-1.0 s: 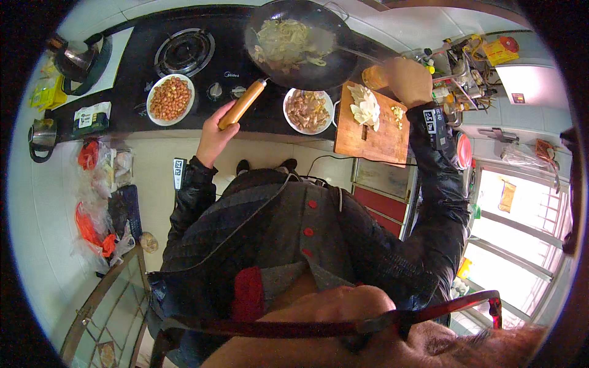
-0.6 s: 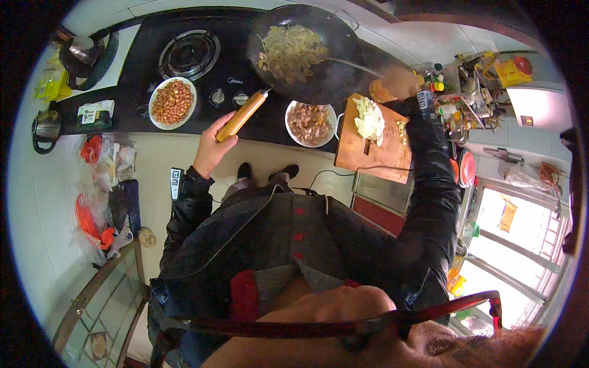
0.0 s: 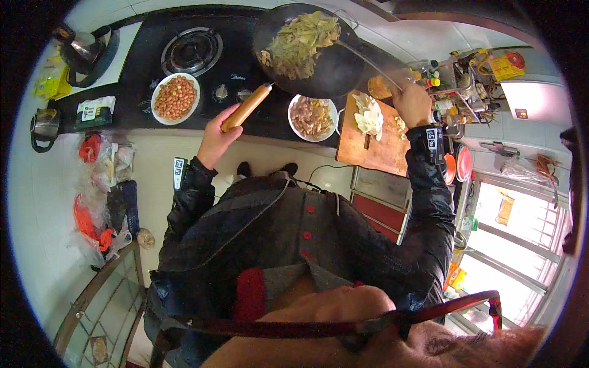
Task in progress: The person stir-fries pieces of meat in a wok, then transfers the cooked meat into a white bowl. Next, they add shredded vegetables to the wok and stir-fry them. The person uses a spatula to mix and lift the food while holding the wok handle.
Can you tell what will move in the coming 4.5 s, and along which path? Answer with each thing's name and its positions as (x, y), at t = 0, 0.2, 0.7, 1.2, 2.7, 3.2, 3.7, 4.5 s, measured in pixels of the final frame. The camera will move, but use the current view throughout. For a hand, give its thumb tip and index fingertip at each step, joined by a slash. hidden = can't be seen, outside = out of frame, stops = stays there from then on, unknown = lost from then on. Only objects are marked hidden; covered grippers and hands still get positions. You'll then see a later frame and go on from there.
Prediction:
long metal spatula: (362, 58) (357, 62) (330, 69) (357, 63) (373, 69) (331, 85) (348, 81) (340, 77)
shredded green vegetables: (299, 43) (292, 52) (291, 40) (300, 44) (308, 50) (301, 45) (310, 44) (296, 55)
right hand: (391, 86)/(393, 78) (397, 84)/(398, 78) (352, 88)/(354, 90) (385, 88)/(388, 87) (409, 73)/(416, 74) (348, 105)/(344, 111) (361, 116)/(362, 123) (366, 121)/(366, 117)

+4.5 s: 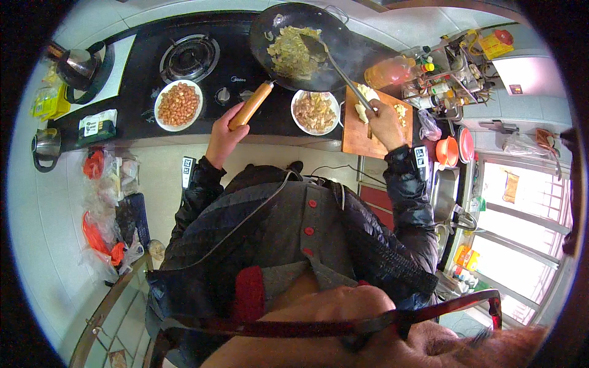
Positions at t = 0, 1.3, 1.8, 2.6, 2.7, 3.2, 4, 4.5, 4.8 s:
long metal spatula: (338, 70) (313, 51) (337, 80) (340, 54) (340, 54) (328, 47) (322, 70) (350, 64) (346, 62)
shredded green vegetables: (294, 52) (293, 54) (295, 55) (297, 56) (297, 55) (299, 48) (291, 38) (296, 44) (294, 48)
right hand: (368, 110)/(367, 106) (331, 81)/(333, 76) (354, 110)/(356, 106) (383, 78)/(384, 74) (390, 72)/(391, 66) (376, 46)/(368, 38) (334, 91)/(333, 95) (366, 106)/(368, 101) (364, 103)/(367, 99)

